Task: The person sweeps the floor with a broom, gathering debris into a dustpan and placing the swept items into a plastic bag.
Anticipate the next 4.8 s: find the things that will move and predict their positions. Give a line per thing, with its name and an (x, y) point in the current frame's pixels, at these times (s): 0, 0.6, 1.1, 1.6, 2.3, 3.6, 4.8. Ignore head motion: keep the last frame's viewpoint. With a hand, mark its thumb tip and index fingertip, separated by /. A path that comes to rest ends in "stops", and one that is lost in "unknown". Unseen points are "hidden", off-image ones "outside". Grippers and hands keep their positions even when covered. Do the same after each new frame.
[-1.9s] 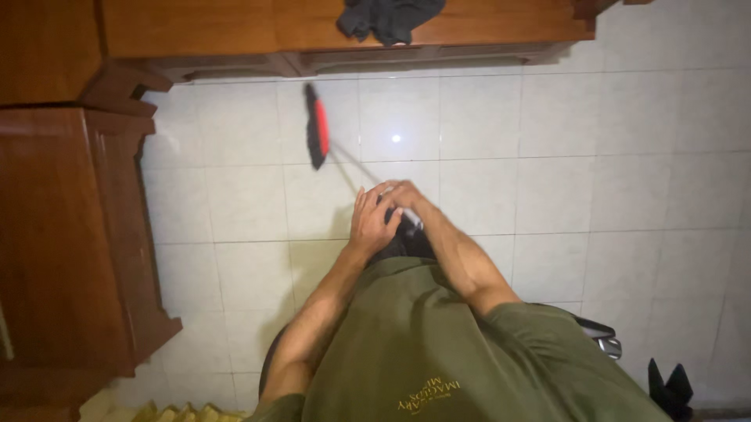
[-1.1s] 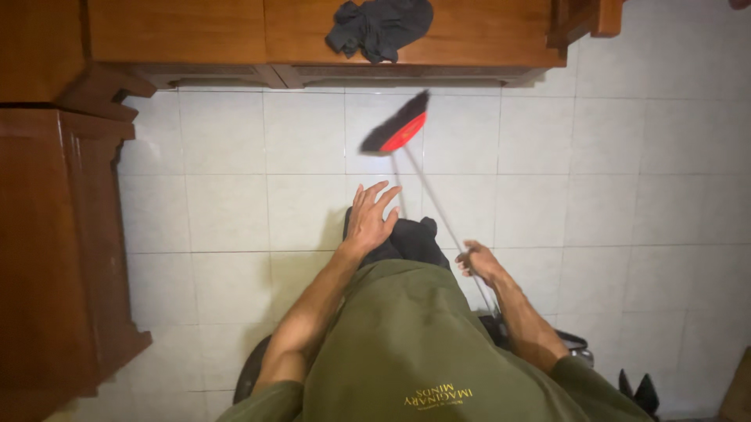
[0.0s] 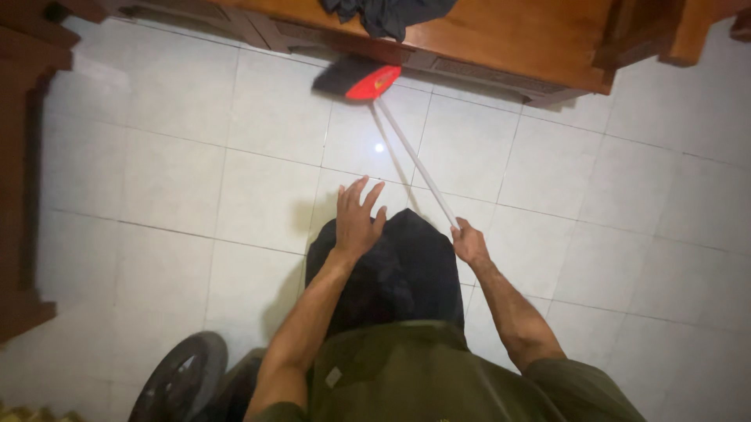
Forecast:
red and black broom with pale handle: (371, 84) (398, 78) (379, 72) (367, 68) (402, 70) (458, 102) (485, 111)
left hand: (384, 208)/(380, 183) (393, 138)/(390, 113) (393, 128)/(391, 104) (404, 131)/(404, 108) (410, 136)/(411, 111) (437, 149)/(443, 127) (443, 165)/(450, 142)
right hand: (452, 226)/(457, 217) (420, 124)/(424, 110) (407, 116)/(407, 99) (433, 171)/(434, 156) (408, 106)/(413, 89) (459, 150)/(465, 135) (474, 153)/(484, 140)

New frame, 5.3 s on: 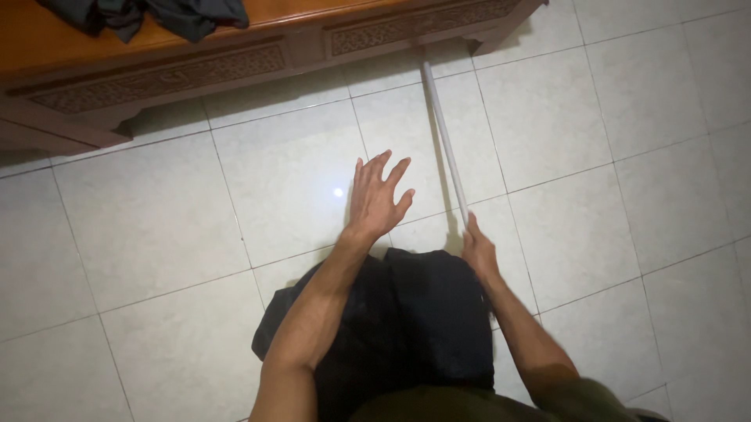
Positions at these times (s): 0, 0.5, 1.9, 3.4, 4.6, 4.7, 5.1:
red and black broom with pale handle: (439, 117) (396, 75) (269, 94) (542, 132) (538, 173) (497, 173) (439, 294)
left hand: (411, 192)/(406, 158) (410, 191)/(404, 157) (393, 234)/(372, 188) (636, 362)/(627, 273) outside/(637, 407) outside/(628, 400) outside/(638, 378)
right hand: (466, 231)/(472, 213) (477, 281)/(480, 258) (448, 235)/(433, 208) (606, 294)/(593, 269) (599, 368)/(586, 344) outside/(588, 388) outside

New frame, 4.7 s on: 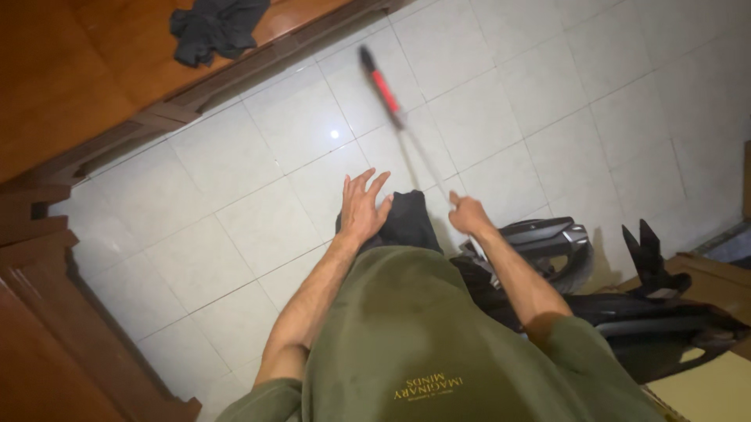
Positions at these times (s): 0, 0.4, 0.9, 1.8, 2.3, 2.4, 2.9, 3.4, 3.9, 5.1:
red and black broom with pale handle: (385, 91) (372, 164) (396, 98) (407, 71) (414, 167) (428, 153) (354, 128) (409, 97) (371, 99) outside
left hand: (391, 199)/(387, 174) (393, 192)/(388, 167) (394, 196)/(388, 171) (390, 199)/(385, 174) (405, 199)/(404, 174) (404, 203)/(403, 177) (407, 194)/(408, 167) (401, 184)/(399, 158) (413, 167)/(412, 141) (376, 50)/(369, 13)
right hand: (454, 212)/(452, 193) (453, 231)/(454, 214) (471, 204)/(465, 182) (452, 172)/(452, 157) (474, 235)/(471, 227) (472, 226)/(469, 219) (429, 231)/(426, 212) (444, 177)/(441, 174) (442, 199)/(438, 179) (457, 20)/(438, 27)

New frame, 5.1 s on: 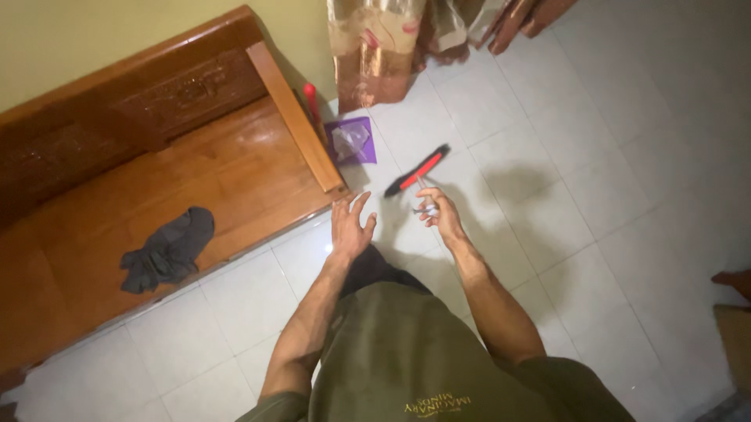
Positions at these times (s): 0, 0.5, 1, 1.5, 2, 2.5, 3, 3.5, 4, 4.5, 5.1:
red and black broom with pale handle: (419, 172) (400, 155) (394, 121) (389, 128) (413, 127) (443, 121) (462, 72) (414, 139) (400, 109) (397, 134) (440, 147)
purple dustpan with red-tipped handle: (350, 141) (350, 141) (350, 141) (357, 64) (364, 79) (377, 112) (391, 144) (375, 181) (364, 206) (363, 212) (382, 221)
left hand: (374, 216)/(367, 193) (372, 131)/(366, 106) (368, 73)/(355, 44) (367, 89)/(363, 69) (380, 110)/(368, 91) (386, 148)/(374, 137) (388, 185)/(376, 179) (373, 231)/(361, 227) (361, 262)/(348, 257) (358, 273)/(347, 268) (373, 273)/(361, 267)
right hand: (435, 194)/(421, 198) (400, 138)/(408, 137) (385, 84)/(393, 83) (393, 107)/(399, 105) (442, 134)/(443, 137) (494, 160)/(491, 162) (493, 143)/(497, 143) (467, 201)/(465, 194) (483, 206)/(482, 183) (474, 191)/(470, 183) (540, 259)/(536, 239)

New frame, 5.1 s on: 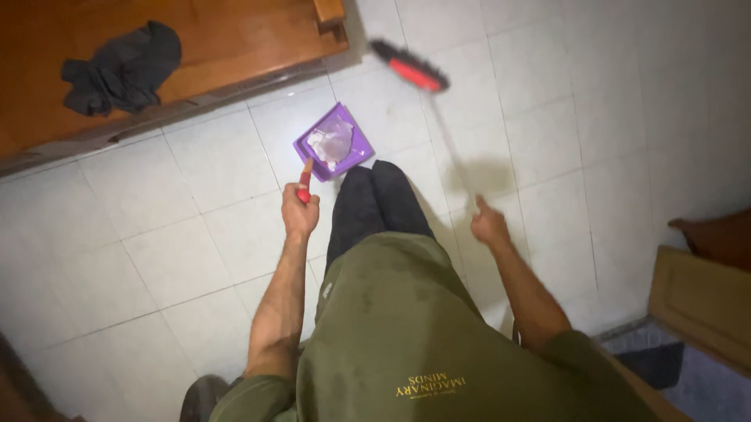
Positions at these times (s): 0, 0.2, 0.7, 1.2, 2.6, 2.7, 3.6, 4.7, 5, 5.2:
red and black broom with pale handle: (414, 73) (451, 51) (411, 106) (454, 92) (507, 73) (504, 77) (396, 129) (402, 134) (459, 90) (491, 94)
purple dustpan with red-tipped handle: (333, 143) (337, 153) (337, 158) (337, 163) (334, 168) (333, 169) (330, 165) (333, 177) stops
left hand: (313, 196)/(302, 188) (315, 201)/(303, 193) (316, 205)/(305, 198) (318, 206)/(307, 198) (318, 217)/(306, 209) (318, 219)/(306, 211) (315, 222)/(303, 215) (316, 224)/(305, 218) stops
right hand: (476, 213)/(478, 194) (484, 177)/(489, 163) (448, 203)/(446, 191) (489, 229)/(498, 212) (507, 149)/(514, 148) (504, 142)/(512, 150) (473, 228)/(473, 209) (488, 242)/(486, 220) (505, 210)/(511, 192) (506, 182)/(513, 173)

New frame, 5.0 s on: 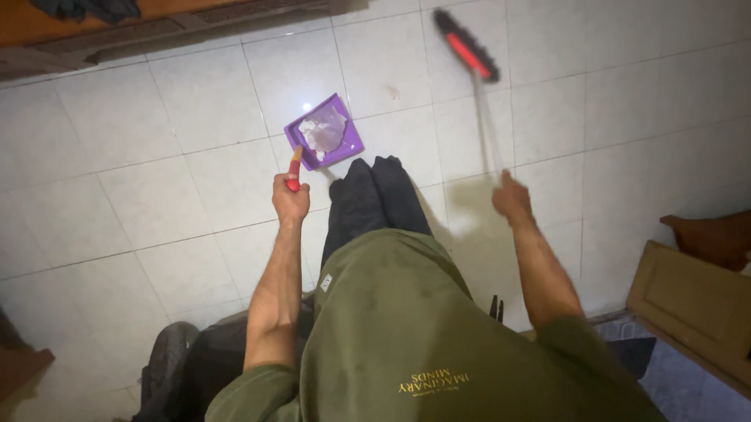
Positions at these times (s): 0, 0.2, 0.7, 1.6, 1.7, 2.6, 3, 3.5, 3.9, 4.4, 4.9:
red and black broom with pale handle: (467, 53) (500, 63) (415, 108) (401, 110) (402, 124) (460, 118) (423, 122) (363, 160) (379, 121) (424, 119) (315, 157)
purple dustpan with red-tipped handle: (324, 132) (323, 135) (325, 145) (324, 151) (324, 151) (328, 153) (324, 156) (329, 158) (326, 155) (304, 162) (292, 166)
left hand: (304, 185)/(291, 177) (302, 187)/(291, 180) (306, 189)/(294, 181) (307, 190)/(296, 183) (308, 191)/(297, 185) (315, 182)/(304, 175) (311, 180)/(302, 172) (308, 181)/(302, 174) (299, 183)/(293, 174) (286, 189)/(280, 177) (280, 189)/(273, 178)
right hand: (496, 190)/(506, 171) (501, 160)/(510, 151) (450, 218)/(458, 200) (468, 210)/(462, 192) (478, 231)/(468, 208) (468, 218)/(476, 205) (449, 236)/(454, 216) (432, 283)/(434, 259) (459, 308)/(465, 291) (454, 248)/(464, 229) (406, 273)/(410, 251)

